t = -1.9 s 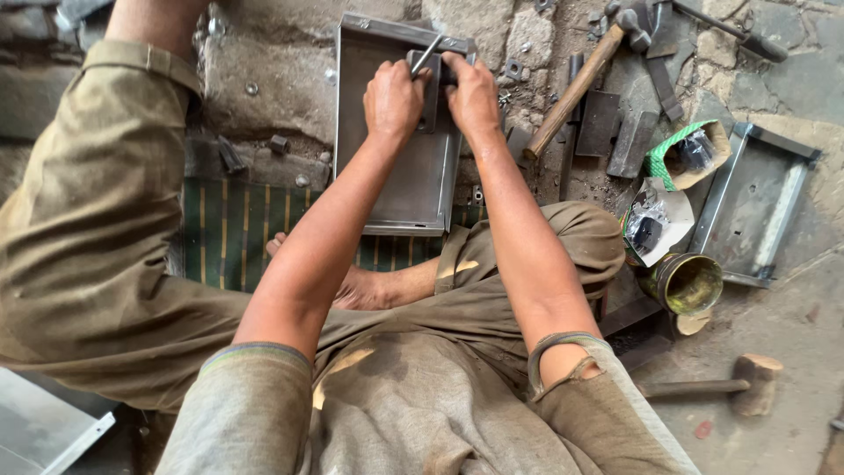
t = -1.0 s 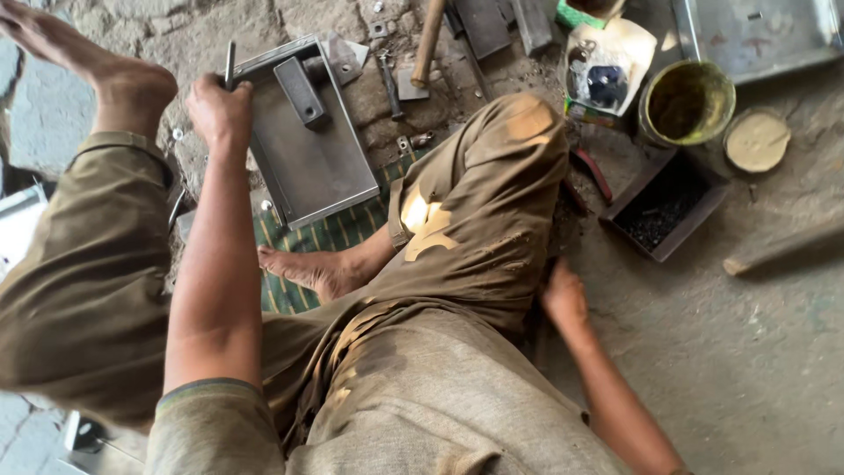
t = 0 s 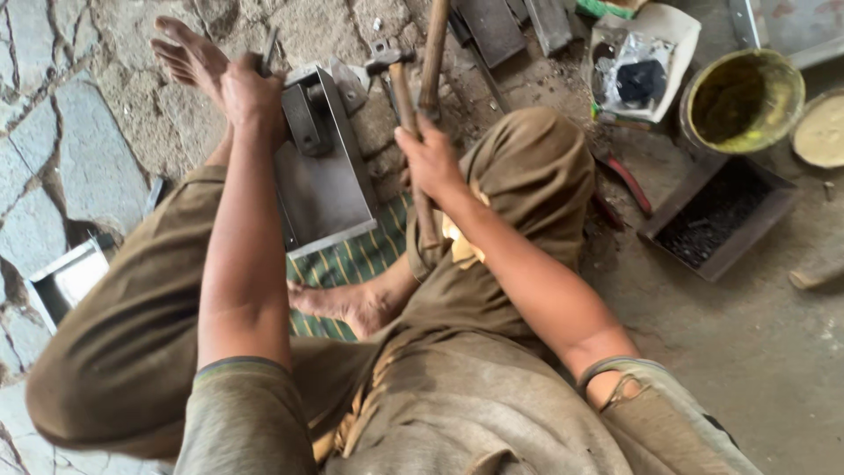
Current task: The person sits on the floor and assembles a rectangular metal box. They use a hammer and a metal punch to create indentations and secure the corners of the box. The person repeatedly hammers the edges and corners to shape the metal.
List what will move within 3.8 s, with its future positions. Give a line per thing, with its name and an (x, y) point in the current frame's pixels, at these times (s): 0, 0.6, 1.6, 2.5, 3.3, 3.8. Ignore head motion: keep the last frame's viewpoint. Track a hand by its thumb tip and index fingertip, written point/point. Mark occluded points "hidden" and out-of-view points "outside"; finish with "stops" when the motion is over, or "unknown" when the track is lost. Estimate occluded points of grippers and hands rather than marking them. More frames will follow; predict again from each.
rectangular sheet-metal box: (320, 168) (318, 174) (316, 169) (321, 155) (326, 151) (329, 148)
small ball-peen hammer with wooden handle: (409, 132) (368, 142) (369, 150) (484, 153) (475, 155) (474, 157)
slim pointed metal punch: (268, 53) (295, 70) (283, 77) hidden hidden hidden
left hand: (282, 74)/(261, 60) (308, 98)/(292, 86) (282, 110)/(278, 90) (322, 72)/(314, 60) (327, 70)/(322, 58) (342, 79)/(341, 66)
right hand: (399, 132)/(408, 115) (359, 140)/(380, 121) (360, 152)/(373, 133) (461, 205)/(476, 172) (457, 207)/(471, 177) (458, 207)/(466, 188)

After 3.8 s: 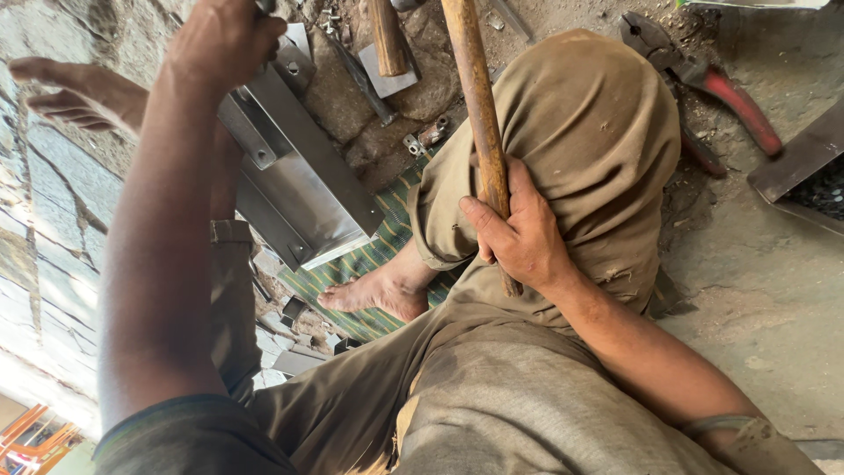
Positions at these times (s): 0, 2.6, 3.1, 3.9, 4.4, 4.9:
small ball-peen hammer with wooden handle: (480, 119) (418, 110) (397, 112) (407, 111) (423, 165) (368, 213)
right hand: (471, 203)/(478, 165) (429, 103)/(424, 136) (412, 110)/(410, 144) (421, 84)/(410, 119) (343, 94)/(355, 99) (326, 52)/(362, 39)

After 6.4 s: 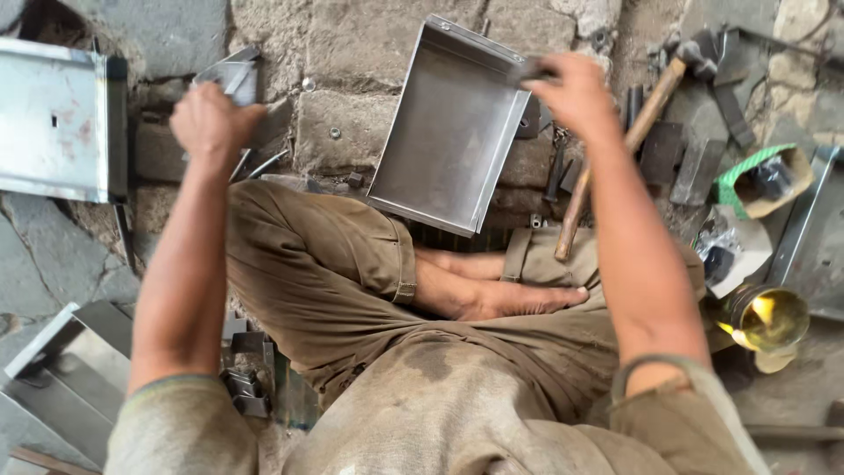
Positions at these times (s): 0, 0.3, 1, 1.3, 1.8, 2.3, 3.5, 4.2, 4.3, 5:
rectangular sheet-metal box: (451, 128) (451, 128) (746, 106) (756, 119) (708, 108) (461, 89) (499, 118) stops
slim pointed metal punch: hidden hidden (442, 116) (451, 129) (472, 96) hidden hidden (320, 171) stops
oblong steel block with a hole: (235, 86) (206, 113) stops
thick square steel plate: hidden hidden (456, 101) (454, 103) (491, 64) (534, 75) stops
left hand: (258, 108)/(224, 115) (235, 104)/(194, 91) (447, 147)/(415, 95) (440, 149)/(432, 114) (467, 102)/(464, 72) (348, 107)/(354, 112) (342, 181)/(337, 172) (354, 203)/(351, 199) (367, 204)/(364, 201) (390, 199)/(382, 190)
right hand: (524, 86)/(532, 69) (562, 146)/(599, 111) (755, 203)/(837, 155) (766, 226)/outside (696, 214)/(762, 172) (485, 135)/(530, 69) (693, 375)/(704, 370) (733, 367)/(734, 364) (764, 351)/(763, 349) (542, 169)/(547, 159)

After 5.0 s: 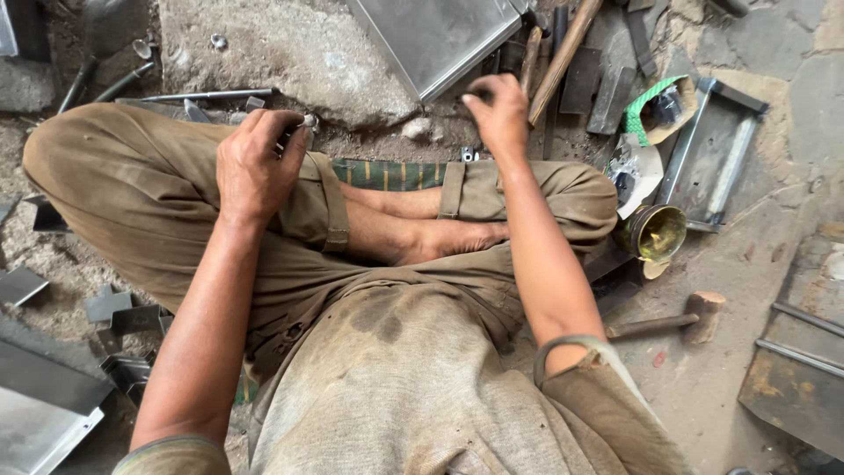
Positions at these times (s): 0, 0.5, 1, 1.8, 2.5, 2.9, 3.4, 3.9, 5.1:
rectangular sheet-metal box: (435, 33) (435, 33) (409, 5) (335, 11) (332, 10) (334, 16) (334, 16) (348, 28) (345, 26)
slim pointed metal punch: (204, 95) (204, 95) (204, 95) (204, 95) (204, 95) (204, 95) (204, 95) (204, 95) (436, 192)
left hand: (305, 130)/(294, 119) (388, 179)/(400, 159) (353, 143)/(352, 132) (386, 111)/(389, 103) (385, 113)/(387, 103) (385, 113)/(383, 96) (387, 109)/(369, 85) (332, 96)/(343, 87) (403, 74)/(407, 103)
right hand: (470, 99)/(475, 87) (399, 167)/(396, 163) (473, 32)/(500, 40) (375, 132)/(411, 96) (367, 137)/(406, 95) (367, 135)/(408, 94) (367, 136)/(407, 92) (376, 129)/(413, 101) (476, 186)/(474, 182)

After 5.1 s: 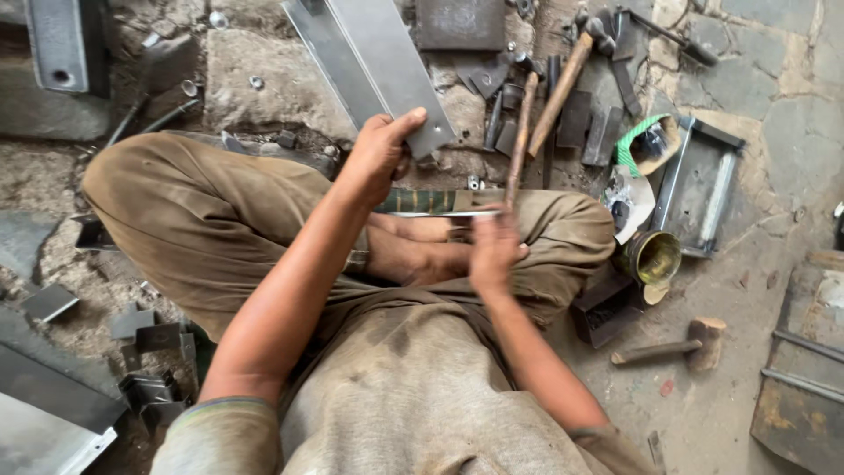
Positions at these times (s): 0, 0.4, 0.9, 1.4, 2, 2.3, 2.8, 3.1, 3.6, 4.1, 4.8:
rectangular sheet-metal box: (373, 69) (373, 60) (372, 62) (361, 69) (371, 73) (370, 72) (370, 71) (370, 76) (368, 78) stops
slim pointed metal punch: (448, 214) (549, 118) (469, 118) (425, 76) (474, 110) (535, 99) (428, 79) stops
left hand: (420, 110)/(422, 135) (422, 130)/(417, 132) (421, 130)/(416, 138) (417, 131)/(414, 137) (420, 125)/(413, 139) (417, 128)/(411, 133) (334, 140)/(343, 132) (354, 146)/(357, 129) (394, 128)/(395, 117) (408, 143)/(412, 129) (415, 145)/(413, 132)
right hand: (483, 212)/(480, 208) (544, 111)/(540, 105) (452, 120)/(457, 109) (402, 80)/(425, 47) (438, 120)/(444, 110) (489, 118)/(494, 115) (399, 163)/(438, 118) (398, 171)/(440, 127) (406, 158)/(435, 133) (404, 166)/(432, 135) (406, 166)/(436, 134)

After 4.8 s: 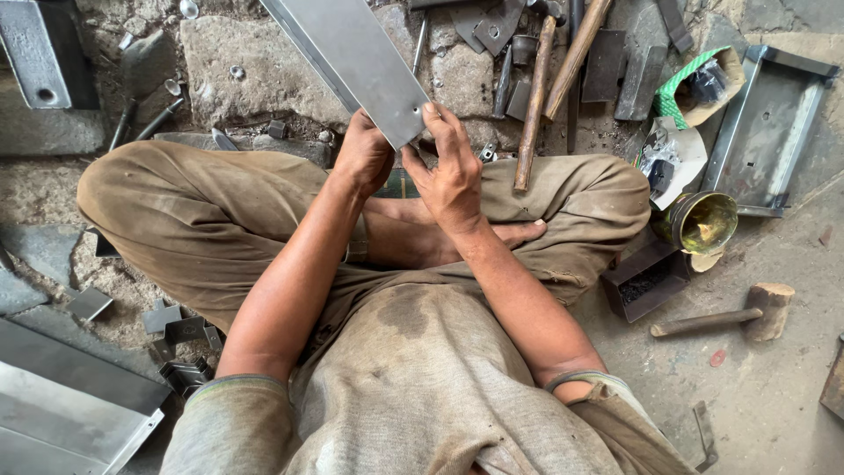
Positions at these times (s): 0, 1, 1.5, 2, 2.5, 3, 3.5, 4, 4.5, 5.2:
rectangular sheet-metal box: (350, 59) (348, 57) (344, 39) (337, 7) (336, 29) (320, 9) outside outside (346, 15) (390, 44)
small ball-peen hammer with wooden handle: (535, 99) (535, 99) (535, 99) (535, 99) (535, 99) (535, 99) (535, 99) (526, 72) (528, 38) (516, 125)
oblong steel block with a hole: (46, 59) (46, 59) (46, 59) (46, 59) (41, 29) (308, 82) (398, 112) (399, 126) (393, 138) hidden
left hand: (412, 121)/(410, 106) (411, 121)/(410, 106) (395, 131)/(405, 116) (414, 107)/(425, 101) (115, 44)/outside (244, 48)/(274, 39) (381, 53)/(382, 52) (370, 24)/(367, 14) (383, 13)/(389, 18) (399, 39)/(378, 40)
right hand: (403, 147)/(429, 109) (404, 148)/(431, 109) (408, 142)/(433, 99) (426, 96)/(432, 87) (420, 112)/(423, 96) (409, 103)/(410, 95) (413, 90)/(413, 87) (491, 91)/(500, 88) (470, 30)/(485, 21) (535, 202)/(553, 166)

